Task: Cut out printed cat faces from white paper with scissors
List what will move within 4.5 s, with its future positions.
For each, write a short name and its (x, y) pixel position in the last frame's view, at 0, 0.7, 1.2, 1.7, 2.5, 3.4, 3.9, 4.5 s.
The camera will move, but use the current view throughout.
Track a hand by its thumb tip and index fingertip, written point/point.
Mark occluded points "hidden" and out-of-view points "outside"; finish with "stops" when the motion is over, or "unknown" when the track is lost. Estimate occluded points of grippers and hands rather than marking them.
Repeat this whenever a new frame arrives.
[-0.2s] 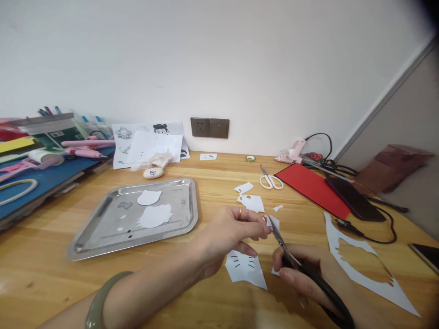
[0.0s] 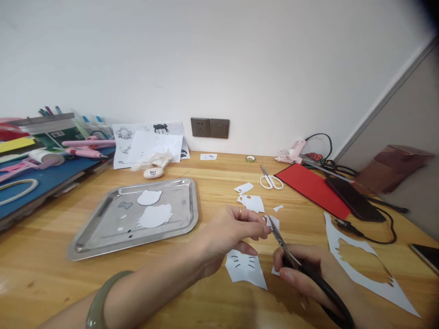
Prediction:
black-handled scissors: (297, 265) (297, 266) (297, 265) (296, 264) (296, 264) (295, 264) (304, 252) (301, 256)
small white paper piece: (270, 222) (270, 223) (269, 223) (270, 222) (270, 223) (269, 224) (268, 232) (274, 253)
left hand: (271, 234)/(271, 234) (269, 233)/(270, 234) (272, 231)/(268, 232) (270, 230)/(270, 232) (271, 230)/(269, 230) (268, 231)/(268, 232) (270, 236)/(268, 234) (274, 260)/(276, 258)
right hand: (273, 271)/(284, 282) (271, 272)/(287, 285) (269, 269)/(284, 282) (271, 266)/(283, 278) (270, 266)/(286, 285) (270, 270)/(284, 282) (276, 249)/(278, 247) (279, 252)/(275, 242)

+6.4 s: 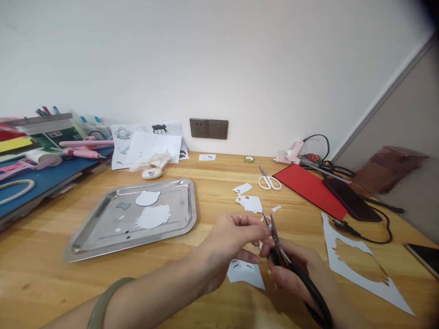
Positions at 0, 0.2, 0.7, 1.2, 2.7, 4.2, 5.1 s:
left hand: (273, 236)/(271, 240) (270, 235)/(269, 238) (271, 235)/(269, 239) (274, 234)/(272, 239) (271, 243)/(269, 240) (264, 234)/(265, 236) (266, 233)/(266, 235)
right hand: (266, 264)/(267, 266) (266, 266)/(266, 265) (269, 267)/(269, 268) (266, 266)/(271, 268) (267, 272)/(276, 276) stops

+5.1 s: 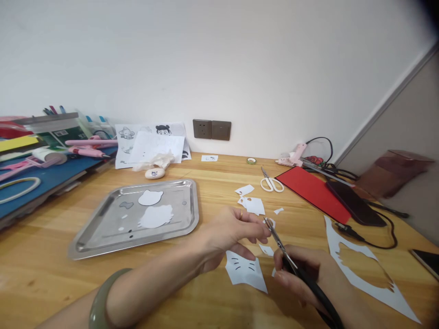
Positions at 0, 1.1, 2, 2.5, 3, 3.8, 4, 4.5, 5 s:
black-handled scissors: (294, 267) (293, 267) (301, 259) (306, 259) (305, 258) (294, 268) (293, 268) stops
small white paper piece: (268, 226) (267, 226) (267, 228) (275, 254) (278, 254) (271, 224) stops
left hand: (270, 236)/(270, 237) (268, 233)/(268, 235) (271, 236)/(269, 238) (272, 257)/(277, 259) (278, 258)/(280, 259) (275, 229)/(272, 233) (275, 232)/(273, 237) stops
right hand: (270, 273)/(280, 279) (272, 273)/(282, 279) (274, 259)/(277, 258) (279, 253)/(279, 243) (282, 251)/(279, 245) (271, 268)/(268, 266) (271, 270)/(268, 268) stops

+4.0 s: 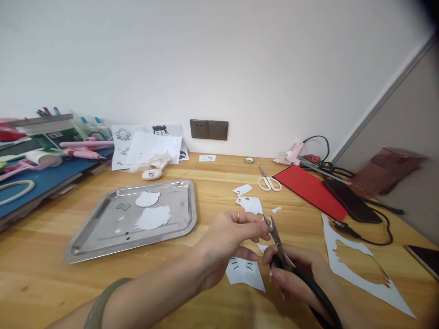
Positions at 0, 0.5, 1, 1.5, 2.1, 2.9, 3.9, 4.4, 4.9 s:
black-handled scissors: (289, 266) (287, 265) (287, 265) (286, 265) (286, 264) (296, 254) (304, 254) (304, 254) (303, 258)
small white paper piece: (268, 225) (267, 222) (267, 222) (265, 221) (265, 221) (267, 233) (275, 252) (278, 253) (274, 236)
left hand: (271, 231)/(269, 236) (273, 232)/(272, 236) (272, 230)/(272, 234) (272, 234)/(272, 236) (271, 231)/(272, 235) (270, 232)/(268, 232) (271, 252)/(274, 235) (279, 256)/(276, 252) (275, 237)/(273, 239)
right hand: (269, 269)/(265, 267) (268, 266)/(265, 266) (268, 267)/(267, 268) (268, 264)/(268, 269) (267, 266)/(271, 272) (271, 252)/(271, 245) (279, 250)/(276, 238) (280, 248)/(278, 237) (277, 253)/(274, 246)

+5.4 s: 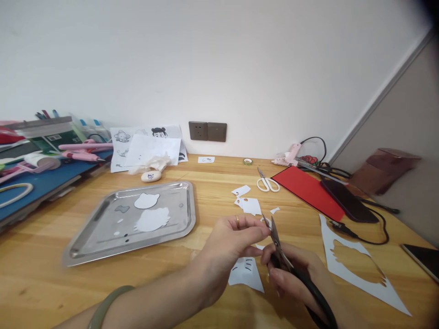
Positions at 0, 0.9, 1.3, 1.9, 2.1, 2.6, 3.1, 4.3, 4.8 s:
black-handled scissors: (286, 265) (284, 264) (284, 263) (283, 262) (283, 262) (283, 262) (283, 262) (292, 257) (292, 257)
small white paper piece: (269, 228) (266, 226) (265, 224) (263, 223) (263, 223) (263, 223) (263, 222) (265, 237) (268, 238)
smartphone with dark flip cover: (424, 260) (424, 260) (424, 260) (424, 260) (424, 260) (424, 260) (424, 260) (424, 260) outside
right hand: (269, 269)/(268, 270) (266, 266)/(270, 273) (267, 266)/(273, 274) (266, 269)/(271, 274) (266, 267)/(270, 273) (267, 268)/(269, 272) (268, 268)/(272, 274) (328, 258)/(321, 256) unknown

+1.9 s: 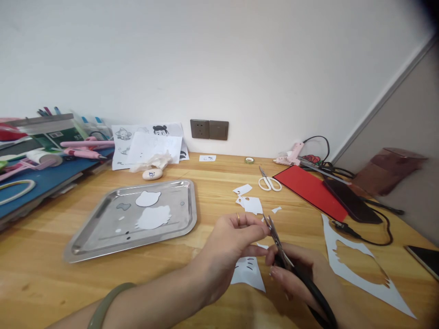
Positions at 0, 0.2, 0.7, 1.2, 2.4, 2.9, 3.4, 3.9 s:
black-handled scissors: (286, 262) (286, 262) (286, 262) (286, 262) (295, 256) stops
small white paper piece: (266, 222) (266, 222) (266, 222) (266, 221) (267, 237) (271, 238) stops
smartphone with dark flip cover: (425, 260) (425, 260) (425, 260) (425, 260) (425, 260) outside outside outside
right hand: (269, 268)/(273, 274) (269, 266)/(272, 273) (269, 267)/(272, 272) (270, 268)/(275, 274) (331, 258)/(324, 256) unknown

